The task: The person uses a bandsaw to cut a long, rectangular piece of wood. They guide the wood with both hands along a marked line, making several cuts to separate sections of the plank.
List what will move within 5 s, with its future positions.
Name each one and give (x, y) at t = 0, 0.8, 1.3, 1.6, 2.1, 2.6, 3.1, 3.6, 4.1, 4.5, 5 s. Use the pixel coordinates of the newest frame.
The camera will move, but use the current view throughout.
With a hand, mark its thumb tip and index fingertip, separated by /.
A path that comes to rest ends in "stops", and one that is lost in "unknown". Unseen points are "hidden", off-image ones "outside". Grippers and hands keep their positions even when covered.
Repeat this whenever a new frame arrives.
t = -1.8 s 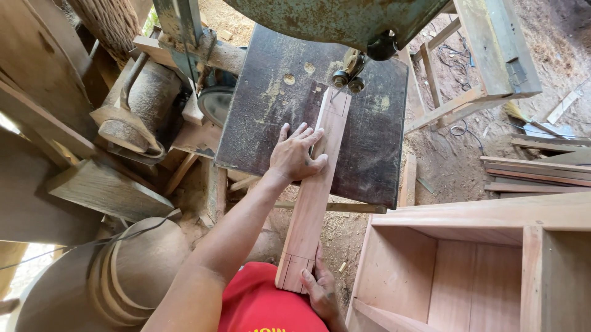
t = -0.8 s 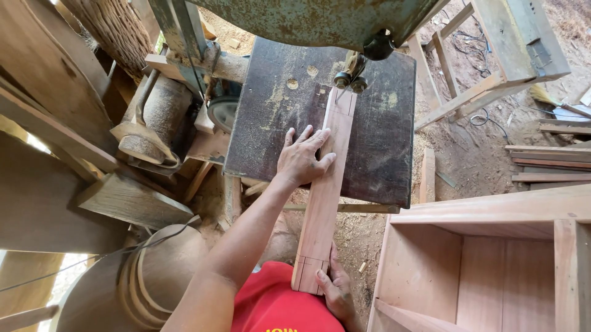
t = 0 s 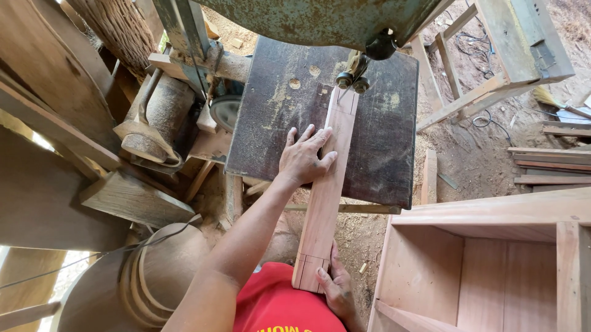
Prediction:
long wooden plank with pencil marks: (326, 188) (327, 189) (327, 198) (331, 220) (333, 218) (333, 212) (330, 210) stops
left hand: (333, 156)/(328, 128) (335, 153)/(330, 126) (334, 153)/(320, 118) (332, 158)/(310, 125) (345, 174)/(327, 136) (344, 163)/(332, 134) stops
right hand: (320, 270)/(333, 241) (322, 263)/(334, 236) (293, 272)/(344, 241) (303, 310)/(340, 272) (332, 307)/(324, 267) (326, 291)/(314, 266) (323, 282)/(316, 258) (322, 281)/(317, 255) (318, 284)/(310, 264) stops

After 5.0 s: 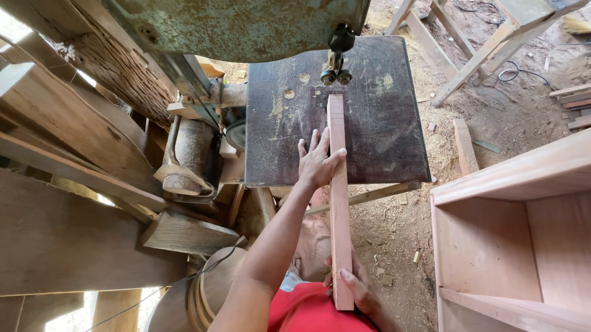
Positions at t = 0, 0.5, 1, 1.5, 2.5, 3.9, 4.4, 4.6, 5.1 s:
right hand: (341, 269)/(335, 252) (342, 267)/(335, 251) (341, 267)/(334, 252) (342, 266)/(334, 250) (342, 266)/(335, 248) (345, 262)/(341, 239) (344, 262)/(335, 248) (343, 262)/(335, 248) (340, 260)/(333, 243)

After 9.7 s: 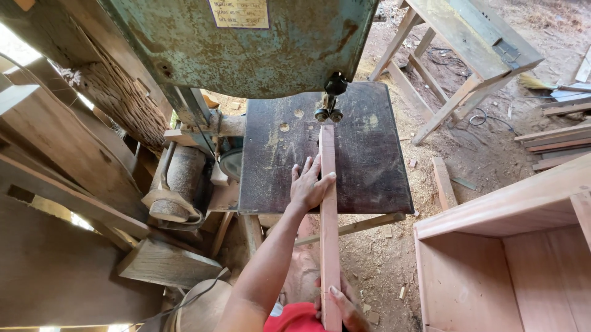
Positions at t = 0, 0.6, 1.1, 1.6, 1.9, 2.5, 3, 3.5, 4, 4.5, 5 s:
left hand: (333, 175)/(318, 154) (332, 174)/(317, 153) (332, 174)/(317, 153) (332, 174)/(316, 153) (331, 174)/(316, 153) (332, 173)/(316, 153) (332, 173)/(317, 152) (329, 172)/(315, 151) (337, 168)/(323, 149) (343, 178)/(320, 150) (347, 183)/(330, 151)
right hand: (333, 285)/(326, 268) (333, 284)/(326, 271) (332, 285)/(324, 275) (332, 286)/(325, 270) (332, 284)/(324, 270) (330, 284)/(324, 269) (329, 284)/(323, 269) (329, 283)/(323, 268) (337, 276)/(323, 267) (359, 271)/(331, 279) (349, 272)/(327, 278)

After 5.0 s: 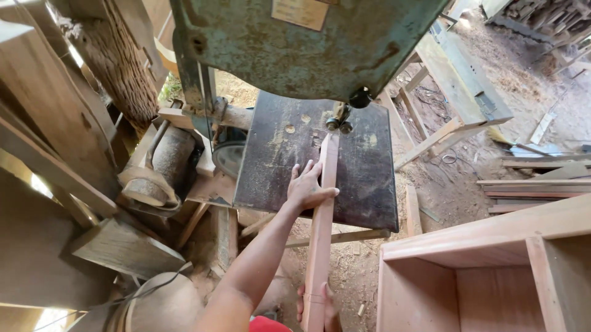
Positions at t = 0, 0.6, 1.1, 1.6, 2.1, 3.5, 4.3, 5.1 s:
right hand: (328, 282)/(304, 286) (323, 285)/(312, 272) stops

